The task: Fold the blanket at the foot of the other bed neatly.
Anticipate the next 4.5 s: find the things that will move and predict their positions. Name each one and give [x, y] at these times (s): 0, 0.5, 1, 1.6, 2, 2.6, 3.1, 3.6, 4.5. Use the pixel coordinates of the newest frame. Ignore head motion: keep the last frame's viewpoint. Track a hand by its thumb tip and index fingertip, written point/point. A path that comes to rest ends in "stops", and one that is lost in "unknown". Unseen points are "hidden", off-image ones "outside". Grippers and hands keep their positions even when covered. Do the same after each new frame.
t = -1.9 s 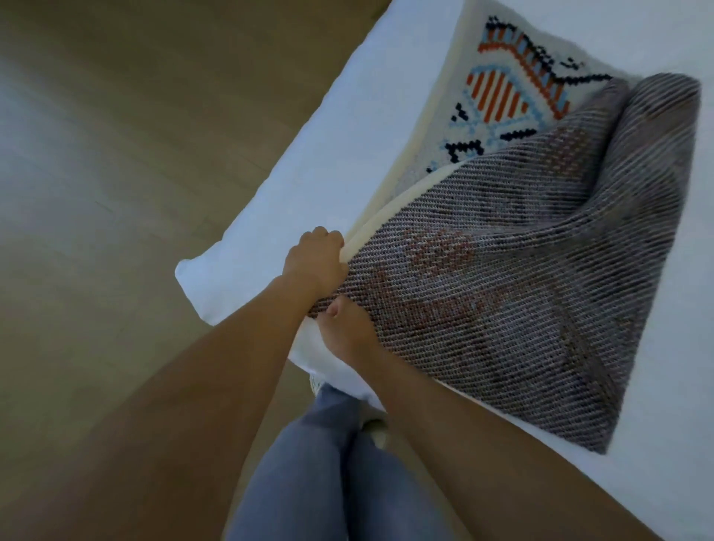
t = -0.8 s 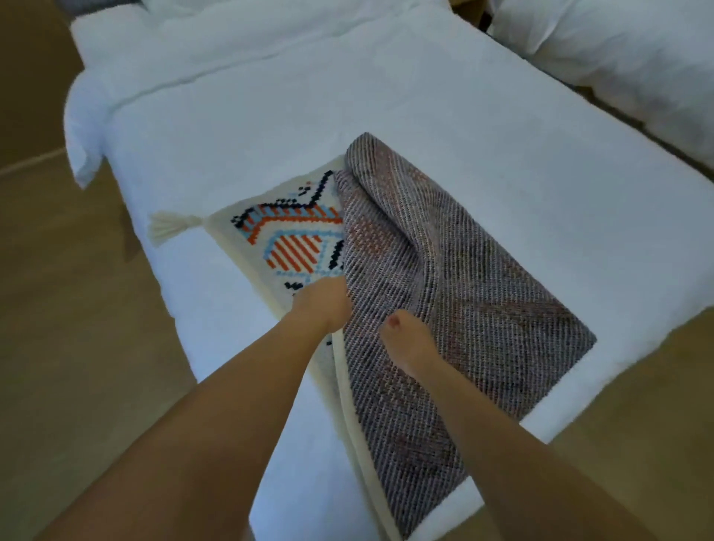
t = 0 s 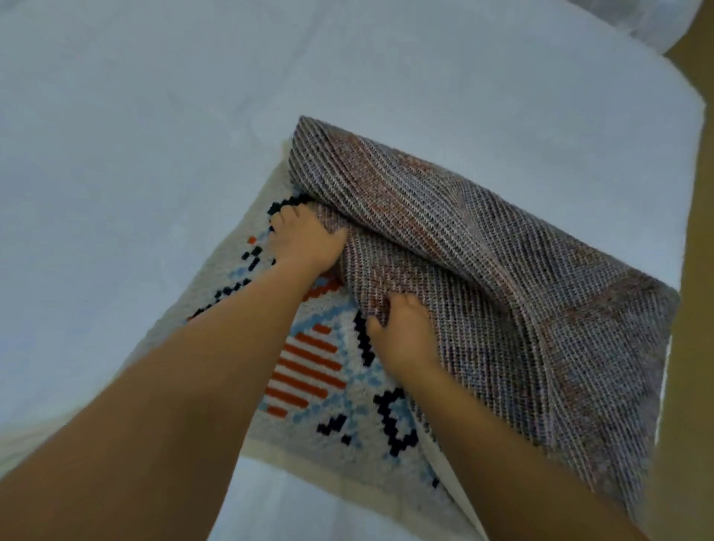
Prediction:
patterned knit blanket with tassels: [452, 318] [455, 350] [440, 359] [382, 361] [379, 361] [409, 261] [374, 334] [415, 340] [415, 340]
left hand: [343, 225]/[300, 207] [315, 259]/[295, 277] [193, 351]/[173, 362] [89, 400]/[48, 415] [76, 401]/[53, 386] [218, 278]/[204, 283] [216, 250]/[201, 266] [188, 353]/[162, 323] [513, 475]/[507, 430]
right hand: [372, 310]/[389, 295] [383, 323]/[383, 341] [265, 409]/[277, 395] [161, 461]/[184, 382] [133, 452]/[167, 392] [264, 226]/[252, 204] [266, 196]/[260, 180] [234, 341]/[259, 301] [591, 528]/[616, 510]

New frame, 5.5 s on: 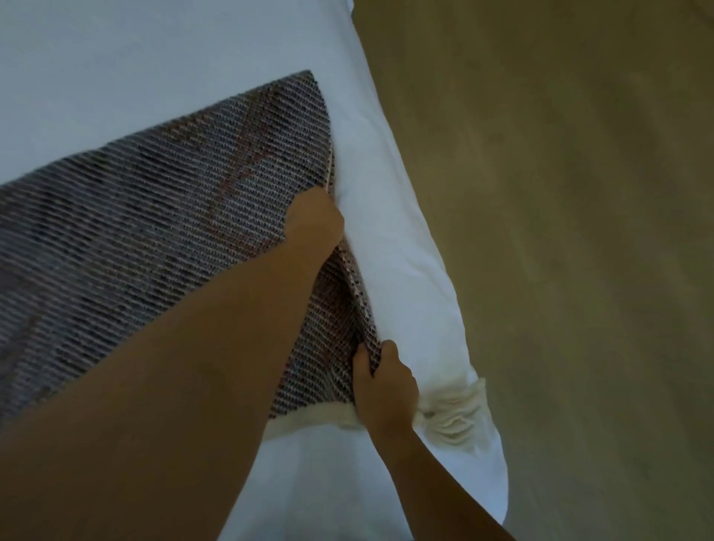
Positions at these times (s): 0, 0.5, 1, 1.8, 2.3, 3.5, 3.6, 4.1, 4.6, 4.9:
patterned knit blanket with tassels: [167, 234] [31, 313] outside outside outside outside outside outside outside outside
left hand: [325, 201]/[320, 206] [133, 240]/[146, 249] outside outside outside outside outside outside outside outside
right hand: [361, 342]/[375, 358] [159, 409]/[178, 411] outside outside outside outside outside outside outside outside

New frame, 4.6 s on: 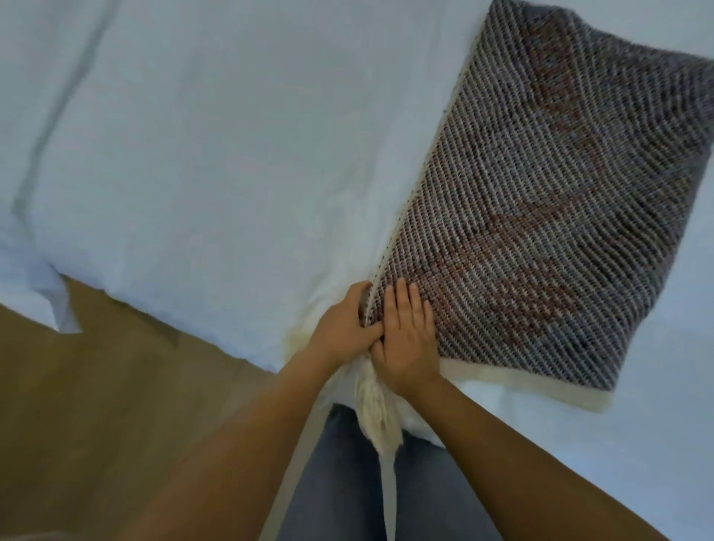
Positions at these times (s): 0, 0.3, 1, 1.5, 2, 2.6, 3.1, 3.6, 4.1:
patterned knit blanket with tassels: [541, 201] [537, 209] [545, 216] [539, 195] [533, 199] [555, 200] [532, 279] [501, 291] [500, 285]
left hand: [386, 322]/[373, 282] [361, 342]/[360, 305] [561, 85]/[560, 49] [562, 38]/[534, 26] [559, 48]/[517, 31] [582, 8]/outside [460, 240]/[443, 224] [381, 369]/[375, 353] [518, 309]/[523, 263]
right hand: [375, 329]/[391, 289] [352, 381]/[363, 324] [588, 141]/[585, 114] [609, 72]/[649, 84] [651, 94]/[685, 112] outside [695, 328]/outside [601, 436]/[612, 431] [525, 314]/[548, 271]

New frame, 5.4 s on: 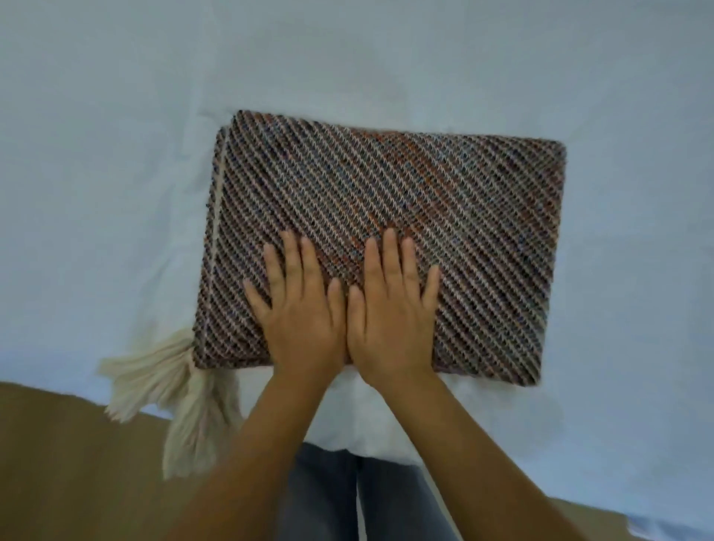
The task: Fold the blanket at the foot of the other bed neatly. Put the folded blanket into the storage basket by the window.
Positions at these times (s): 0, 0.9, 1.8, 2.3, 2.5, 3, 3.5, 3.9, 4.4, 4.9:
patterned knit blanket with tassels: [379, 240] [392, 298] outside outside outside outside outside outside outside outside
left hand: [337, 280]/[305, 237] [331, 282]/[312, 266] unknown
right hand: [352, 283]/[372, 237] [517, 330]/[531, 318] unknown

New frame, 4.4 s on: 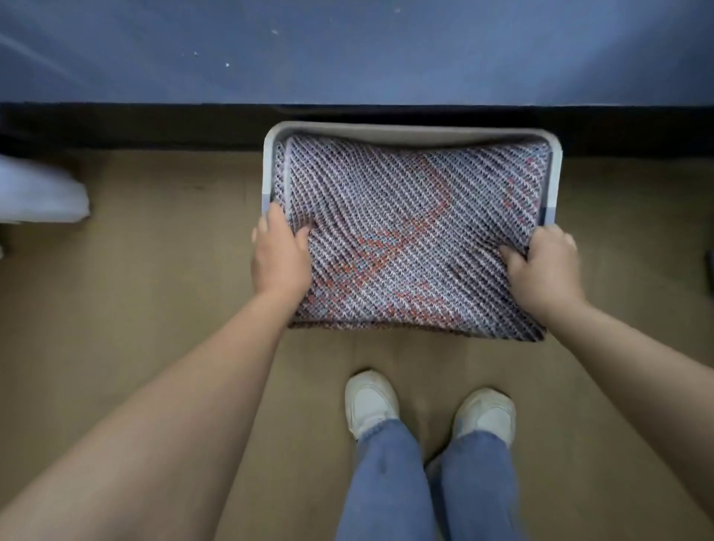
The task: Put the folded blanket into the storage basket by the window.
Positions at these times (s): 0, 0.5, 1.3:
patterned knit blanket with tassels: [411, 236] [407, 227] [405, 222]
left hand: [301, 222]/[282, 209] [376, 268]/[344, 191] [374, 288]/[337, 206]
right hand: [507, 243]/[519, 248] [453, 269]/[509, 185] [429, 301]/[449, 214]

